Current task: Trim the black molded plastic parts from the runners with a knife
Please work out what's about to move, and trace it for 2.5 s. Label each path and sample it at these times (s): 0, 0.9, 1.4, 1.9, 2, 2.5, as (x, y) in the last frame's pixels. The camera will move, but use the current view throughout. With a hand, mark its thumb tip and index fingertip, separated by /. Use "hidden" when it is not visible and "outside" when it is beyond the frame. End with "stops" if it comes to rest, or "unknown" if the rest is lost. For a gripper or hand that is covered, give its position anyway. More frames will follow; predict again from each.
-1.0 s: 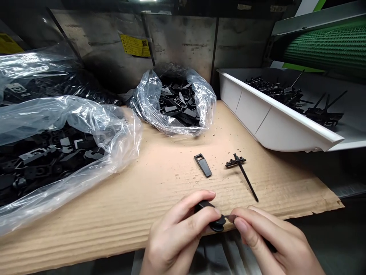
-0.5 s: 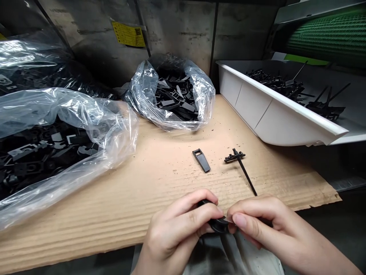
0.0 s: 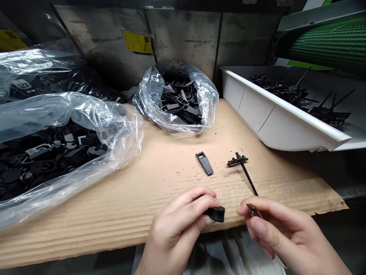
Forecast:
small metal trimming knife: (256, 215) (247, 215) (247, 214) (246, 214) (246, 214) (245, 221)
rounded black plastic part: (214, 213) (210, 204) (209, 202) (213, 212) stops
left hand: (207, 216)/(223, 214) (211, 211)/(220, 207) (210, 211)/(219, 203) (211, 215)/(224, 211) (210, 215)/(225, 210) (205, 213)/(222, 209)
right hand: (244, 223)/(236, 219) (230, 207)/(220, 196) unknown

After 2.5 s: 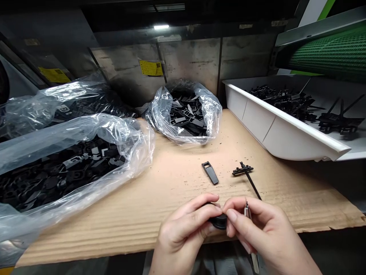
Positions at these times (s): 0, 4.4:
small metal trimming knife: (250, 229) (242, 211)
tapered black plastic lever with square hole: (210, 173) (211, 211)
left hand: (211, 220)/(226, 216) (222, 222)/(224, 200)
right hand: (222, 210)/(226, 228) (222, 208)/(216, 215)

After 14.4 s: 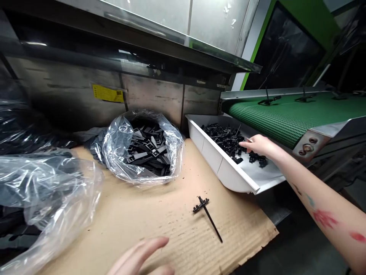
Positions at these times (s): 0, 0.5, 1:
small metal trimming knife: (249, 141) (273, 144) (163, 217)
black plastic runner with long stem: (257, 157) (255, 152) (155, 240)
right hand: (243, 142)/(244, 141) (257, 127)/(252, 134) (165, 216)/(159, 233)

